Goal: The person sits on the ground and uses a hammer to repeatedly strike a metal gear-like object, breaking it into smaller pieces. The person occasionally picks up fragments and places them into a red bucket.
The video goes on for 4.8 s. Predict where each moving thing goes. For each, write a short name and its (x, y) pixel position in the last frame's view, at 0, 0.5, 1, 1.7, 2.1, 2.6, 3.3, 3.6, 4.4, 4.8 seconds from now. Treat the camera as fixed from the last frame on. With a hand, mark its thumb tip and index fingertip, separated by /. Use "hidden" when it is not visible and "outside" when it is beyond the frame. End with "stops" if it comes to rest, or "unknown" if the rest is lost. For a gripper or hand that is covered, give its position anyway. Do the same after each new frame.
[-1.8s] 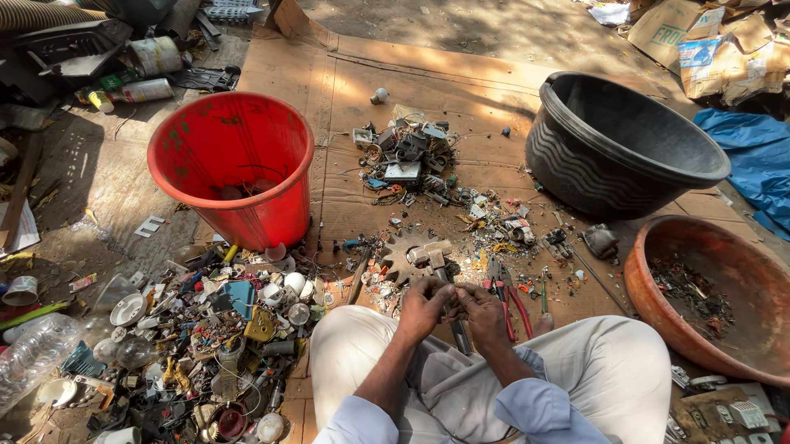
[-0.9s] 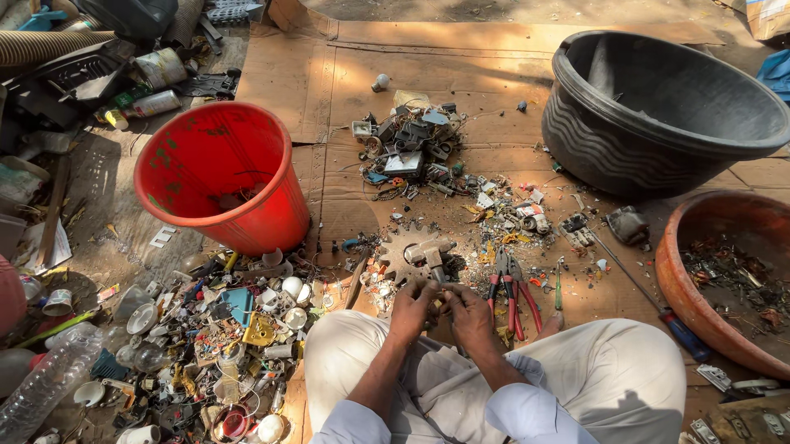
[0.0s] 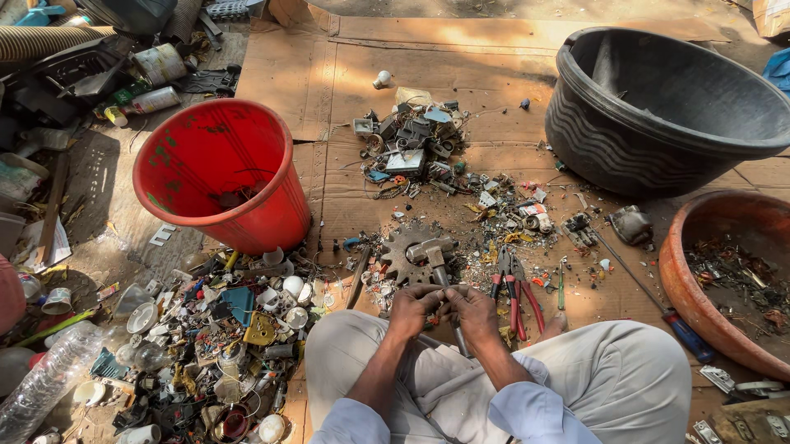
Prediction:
pliers with red and black handles: (502, 287) (502, 287) (502, 287) (502, 274) (467, 291) (429, 299) (419, 301) (411, 304) (422, 298) (502, 298)
small dark scrap component: (442, 303) (361, 277) (416, 284) (398, 274) (400, 276) (399, 272) (400, 277) (393, 278) (401, 278) (447, 260)
left hand: (439, 291)/(444, 289) (347, 267)/(352, 263) (410, 269)/(410, 267) (394, 266)/(394, 261) (401, 261)/(409, 270) (400, 275)/(408, 258) (386, 265)/(412, 267) (382, 265)/(403, 270) (385, 267)/(401, 264) (435, 253)/(443, 250)
right hand: (449, 293)/(443, 292) (483, 275)/(479, 276) (647, 242)/(632, 243) (505, 275)/(502, 281) (466, 311)/(454, 279) (445, 335)/(437, 316) (430, 332)/(425, 312) (417, 339)/(418, 333) (436, 333)/(424, 310) (487, 323)/(484, 310)

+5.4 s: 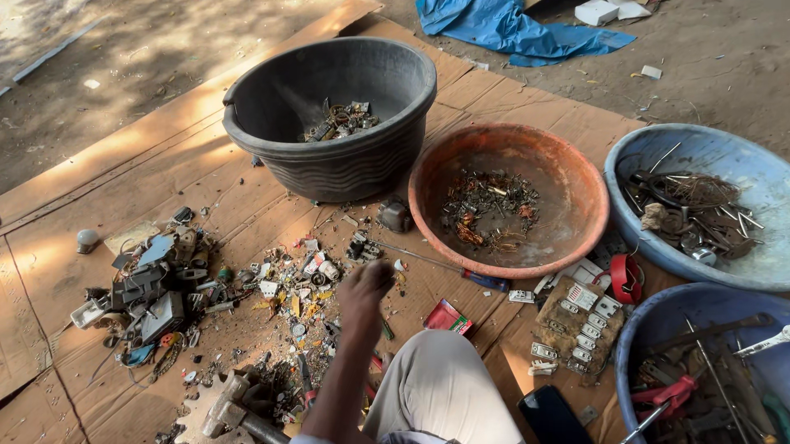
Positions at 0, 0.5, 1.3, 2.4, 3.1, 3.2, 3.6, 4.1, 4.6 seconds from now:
metal-handled hammer: (253, 424) (253, 424) (253, 424) (286, 427) (262, 424) (265, 419) (327, 438) (340, 414) (357, 375)
pliers with red and black handles: (306, 380) (342, 346) (312, 392) stops
left hand: (374, 261)/(387, 261) (192, 434)/(212, 432) (180, 427)/(183, 419) outside outside outside outside outside outside
right hand: (333, 403)/(333, 395) (329, 371)/(343, 361) (310, 271)/(307, 272) (288, 434)/(290, 408) (260, 436)/(271, 436) (262, 436)/(269, 431) (313, 440)/(324, 438) (324, 409)/(331, 416) (339, 362)/(334, 360)

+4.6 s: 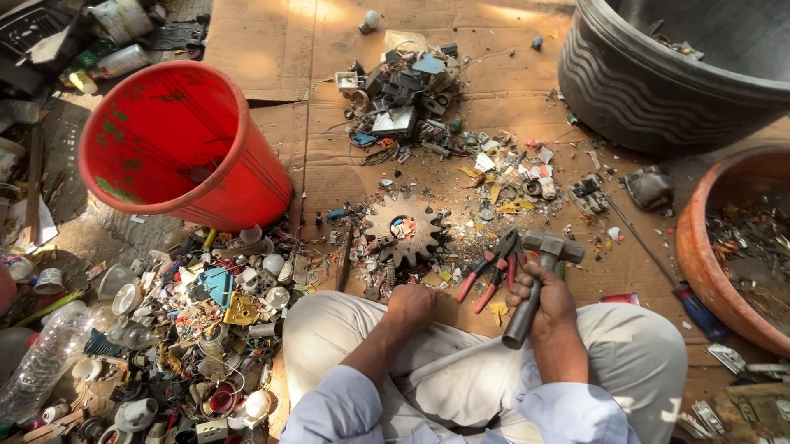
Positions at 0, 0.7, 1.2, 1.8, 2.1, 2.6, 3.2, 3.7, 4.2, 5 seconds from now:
metal-handled hammer: (535, 284) (527, 285) (518, 288) (500, 290) (499, 292) (497, 291) (477, 270) (433, 255) (431, 253) (503, 234)
flat dark metal piece: hidden hidden (329, 220) (381, 218) (383, 220) (383, 220) (386, 227) (378, 235) (379, 235) (385, 236)
left hand: (427, 305)/(425, 308) (377, 264)/(375, 271) (305, 217)/(306, 214) (391, 222)/(381, 219) (390, 225)/(380, 220) (388, 227)/(377, 219) (388, 234)/(388, 227) (386, 237)/(385, 235) (385, 238)/(387, 232) (387, 241)/(388, 238)
right hand: (529, 262)/(523, 257) (523, 264)/(522, 267) (514, 268)/(509, 269) (490, 275)/(493, 284) (491, 275)/(491, 278) (490, 274)/(490, 277) (465, 273)/(465, 279) (414, 257)/(425, 246) (415, 258)/(431, 253) (473, 262)/(476, 265)

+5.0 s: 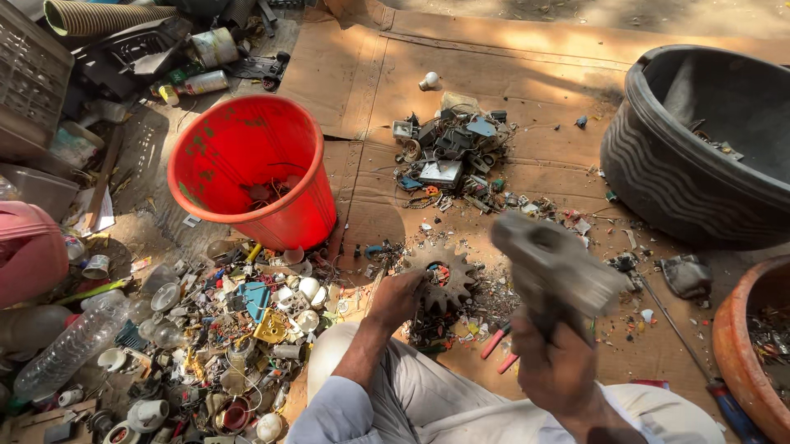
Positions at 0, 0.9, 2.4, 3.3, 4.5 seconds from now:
metal-handled hammer: (552, 296) (484, 305) (480, 329) (486, 353) (487, 350)
right hand: (520, 319)/(520, 322) (476, 319)/(483, 314) (466, 333)/(478, 313) (477, 336)/(477, 349) (476, 335)/(477, 348)

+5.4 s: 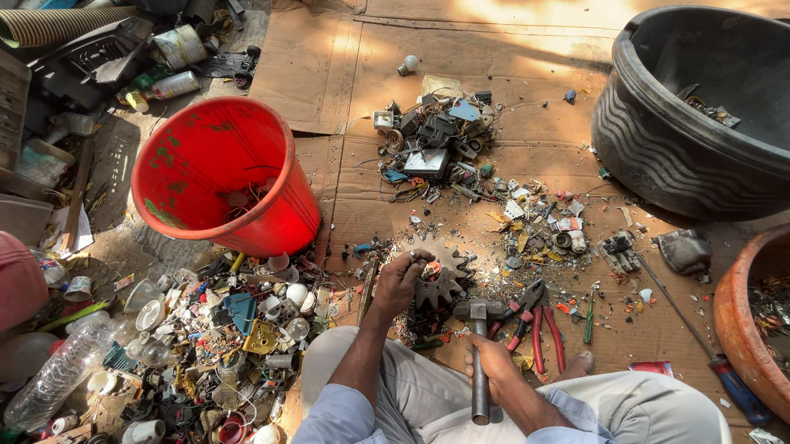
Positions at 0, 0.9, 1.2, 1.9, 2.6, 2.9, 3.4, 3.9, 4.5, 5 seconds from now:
metal-handled hammer: (479, 349) (489, 319) (490, 346) (485, 353) (482, 328) (482, 328) (482, 328) (482, 328) (482, 328) (485, 346)
flat dark metal piece: (418, 259) (360, 258) (370, 266) (394, 284) (406, 283) (409, 286) (401, 274) (419, 285) (425, 282) (425, 277)
left hand: (422, 262)/(430, 259) (363, 255)/(369, 250) (388, 322)/(383, 318) (399, 277)/(396, 286) (405, 275)/(407, 281) (409, 282)/(407, 288) (390, 264)/(399, 253) (412, 279)/(420, 267) (421, 283)/(429, 274) (423, 286)/(424, 281)
right hand: (469, 333)/(467, 347) (474, 320)/(472, 321) (477, 333)/(475, 338) (475, 339)/(497, 311) (412, 299)/(418, 284) (414, 303)/(415, 285) (410, 296)/(418, 288) (421, 294)/(425, 282) (429, 291)/(432, 279) (483, 339)/(502, 329)

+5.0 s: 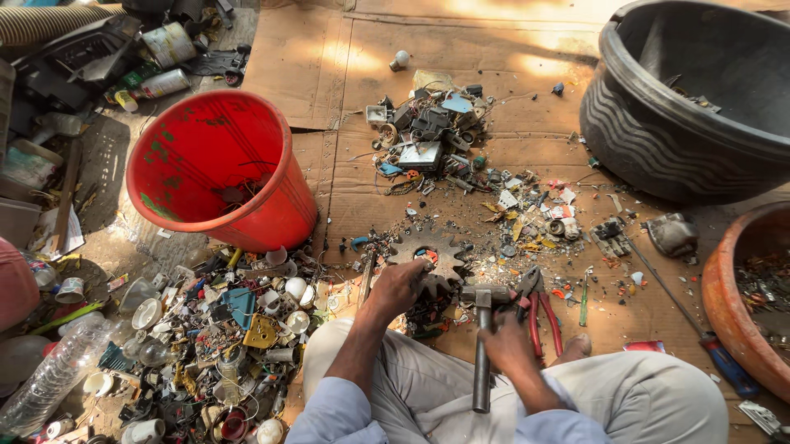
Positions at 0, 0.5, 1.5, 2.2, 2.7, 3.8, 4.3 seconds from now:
metal-handled hammer: (484, 335) (507, 311) (489, 283) (511, 285) (511, 285) (466, 292) (476, 295)
right hand: (481, 329)/(500, 319) (490, 326)/(493, 315) (479, 306)/(489, 285) (488, 300)/(490, 277) (492, 307)/(497, 295) (464, 308)/(476, 296) (465, 299)/(478, 299)

